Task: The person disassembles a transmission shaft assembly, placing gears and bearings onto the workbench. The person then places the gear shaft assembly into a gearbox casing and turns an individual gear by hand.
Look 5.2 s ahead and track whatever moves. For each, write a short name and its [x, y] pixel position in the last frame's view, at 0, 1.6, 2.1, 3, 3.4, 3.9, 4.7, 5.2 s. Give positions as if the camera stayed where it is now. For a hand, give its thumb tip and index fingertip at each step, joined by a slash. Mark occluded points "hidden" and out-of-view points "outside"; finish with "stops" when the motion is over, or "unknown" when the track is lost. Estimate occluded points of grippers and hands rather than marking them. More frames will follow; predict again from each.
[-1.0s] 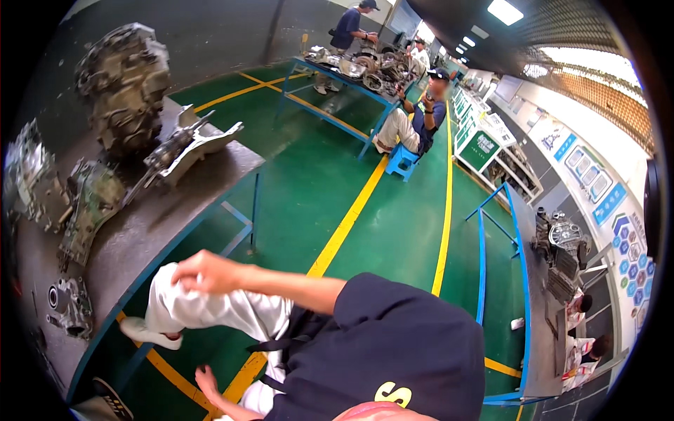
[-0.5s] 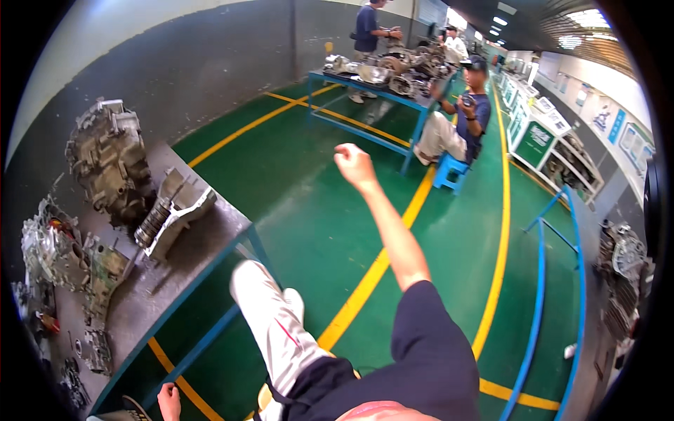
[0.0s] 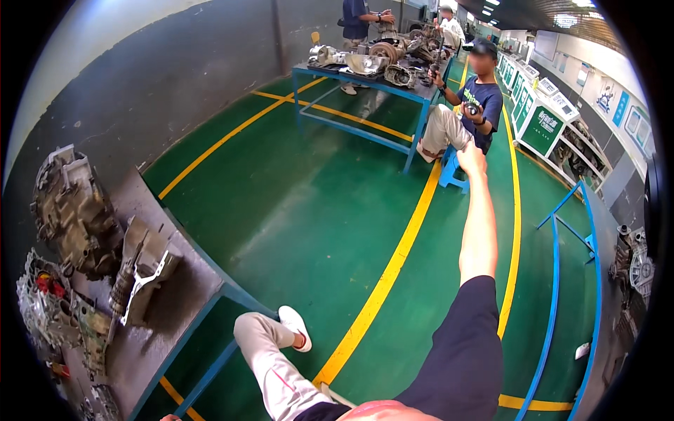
toothed steel gear: [473, 108] [461, 148] [235, 342] outside outside outside outside outside
left hand: outside/[179, 417] [215, 393]/[215, 393] [204, 415]/[199, 406] outside outside outside outside outside
right hand: [459, 152]/[467, 145] [467, 164]/[476, 161] [286, 301]/[274, 300] outside outside outside outside outside

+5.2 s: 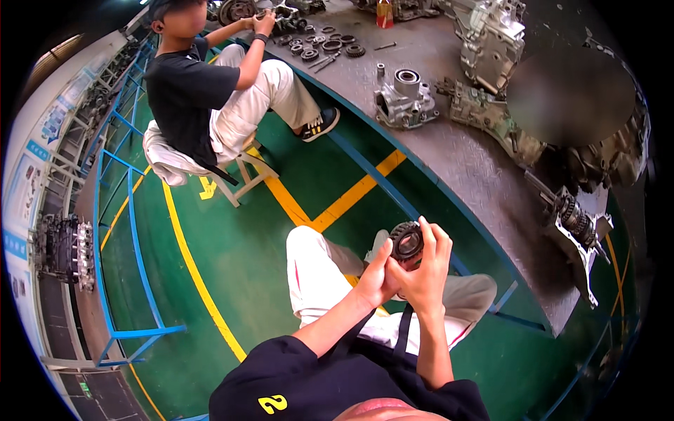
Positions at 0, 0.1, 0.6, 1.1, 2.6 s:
toothed steel gear: [408, 242] [404, 241] [308, 138] [291, 107] [273, 122]
left hand: [386, 240]/[413, 235] [384, 238]/[410, 233] [282, 142]/[321, 131] [263, 115]/[304, 100] [247, 127]/[283, 112]
right hand: [395, 258]/[423, 220] [392, 256]/[420, 218] [413, 265]/[438, 239] [413, 269]/[435, 244] [422, 254]/[435, 227]

